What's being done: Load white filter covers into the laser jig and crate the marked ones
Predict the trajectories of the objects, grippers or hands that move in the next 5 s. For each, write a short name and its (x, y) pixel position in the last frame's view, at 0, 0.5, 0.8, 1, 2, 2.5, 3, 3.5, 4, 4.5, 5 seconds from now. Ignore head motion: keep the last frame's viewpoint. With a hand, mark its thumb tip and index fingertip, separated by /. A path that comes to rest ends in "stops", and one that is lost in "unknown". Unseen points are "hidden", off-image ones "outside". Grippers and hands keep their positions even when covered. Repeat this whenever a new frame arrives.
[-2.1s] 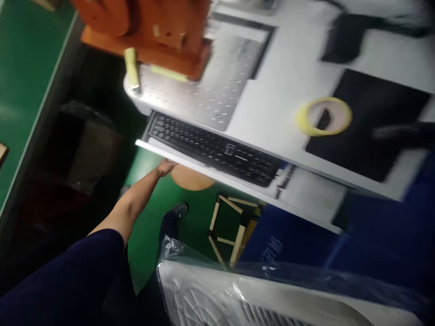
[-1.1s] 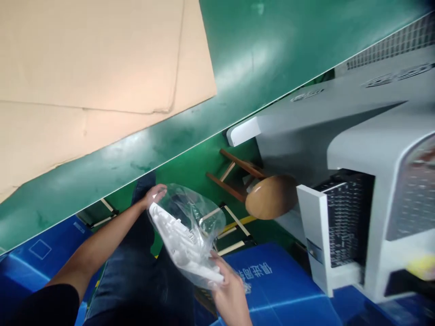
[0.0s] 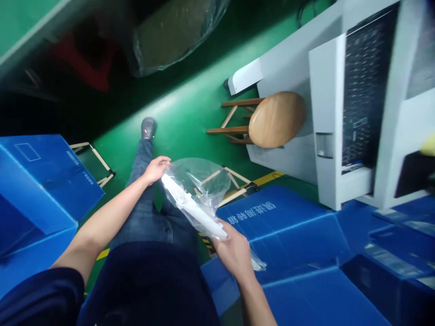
white plastic filter cover: (192, 207) (187, 265) outside outside hidden hidden hidden hidden hidden hidden hidden
clear plastic bag: (198, 195) (192, 244) (185, 317) (153, 324) hidden hidden outside outside outside hidden outside
left hand: (170, 163)/(170, 161) (169, 222)/(174, 210) outside/(153, 325) outside/(126, 320) unknown
right hand: (213, 231)/(209, 221) (214, 288)/(206, 267) outside/(200, 310) outside outside/(426, 199) outside outside outside unknown

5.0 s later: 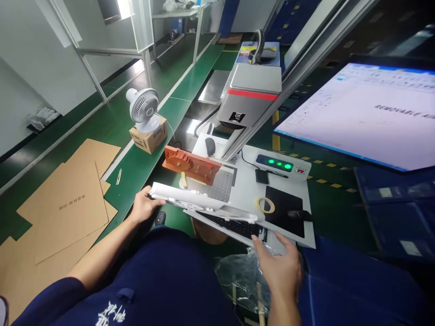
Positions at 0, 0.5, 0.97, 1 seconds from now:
white plastic filter cover: (205, 205) (202, 209) (197, 184) (198, 183)
clear plastic bag: (243, 283) (234, 264) (220, 241) (220, 239)
left hand: (168, 201)/(160, 195) (158, 201)/(150, 191) (164, 174)/(157, 167) (164, 173)/(158, 166)
right hand: (251, 233)/(268, 229) (231, 220)/(240, 225) (222, 200)/(229, 206) (222, 198)/(229, 205)

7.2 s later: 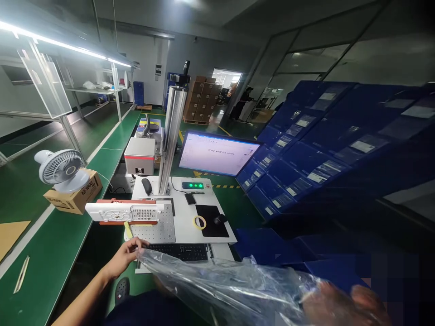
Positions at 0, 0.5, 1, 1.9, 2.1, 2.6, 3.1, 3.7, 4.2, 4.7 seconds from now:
clear plastic bag: (224, 288) (222, 308) outside (113, 311) (113, 317) outside outside outside outside outside
left hand: (146, 249)/(139, 253) (174, 249)/(165, 254) (197, 282)/(199, 289) (119, 285)/(115, 284) (109, 305)/(111, 307) outside (115, 303)/(115, 301) outside outside outside

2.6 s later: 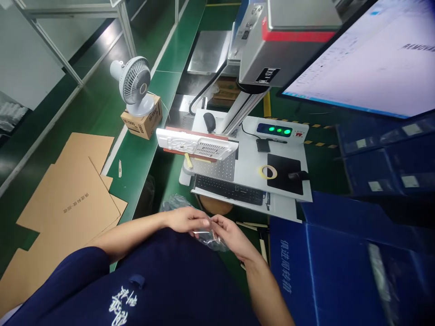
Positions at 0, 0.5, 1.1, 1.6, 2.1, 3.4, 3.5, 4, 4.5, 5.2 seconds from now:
white plastic filter cover: (197, 145) (197, 145) (197, 145) (197, 145) (197, 145) (198, 140) (198, 140) (195, 145) (203, 164) (264, 233)
clear plastic bag: (200, 230) (205, 225) (196, 222) (203, 229) (204, 226) (215, 194) (214, 195) (212, 195) (223, 207) (270, 265)
left hand: (209, 227)/(211, 226) (185, 205)/(183, 204) (170, 217)/(172, 214) (178, 226)/(180, 221) (180, 221)/(179, 216) (171, 146)/(163, 141) (171, 147)/(163, 142) (168, 150)/(161, 147) (162, 166)/(153, 158) (188, 218)/(182, 196)
right hand: (207, 220)/(208, 225) (225, 237)/(229, 234) (225, 221)/(221, 220) (231, 225)/(222, 220) (227, 214)/(221, 220) (227, 157)/(231, 163) (227, 157)/(231, 162) (225, 163)/(229, 168) (240, 182)/(243, 188) (294, 235)/(286, 236)

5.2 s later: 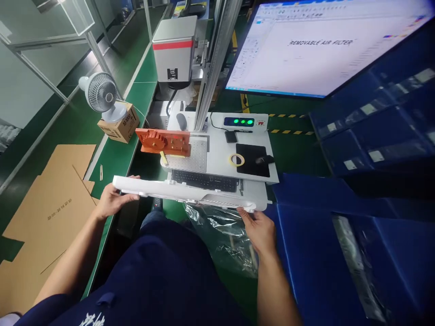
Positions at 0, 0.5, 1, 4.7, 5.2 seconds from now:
white plastic filter cover: (184, 195) (165, 197) (142, 189) hidden hidden
clear plastic bag: (224, 237) (235, 253) (229, 244) (95, 192) (95, 192)
left hand: (138, 197)/(138, 182) (131, 209)/(146, 199) (107, 199)/(127, 192) (157, 207)/(154, 205) unknown
right hand: (237, 206)/(239, 211) (239, 229)/(256, 218) (243, 224)/(242, 232) (191, 244)/(195, 253) (240, 265)/(238, 262)

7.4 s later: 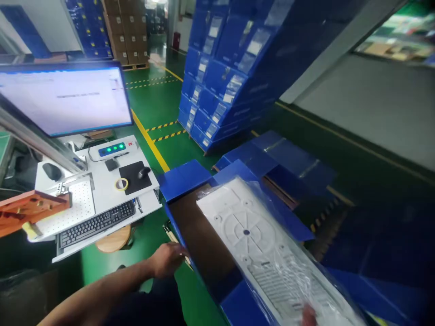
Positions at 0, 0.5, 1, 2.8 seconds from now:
white filter cover in clear bag: hidden hidden (52, 272) (86, 269)
left hand: (183, 259)/(189, 261) outside outside outside

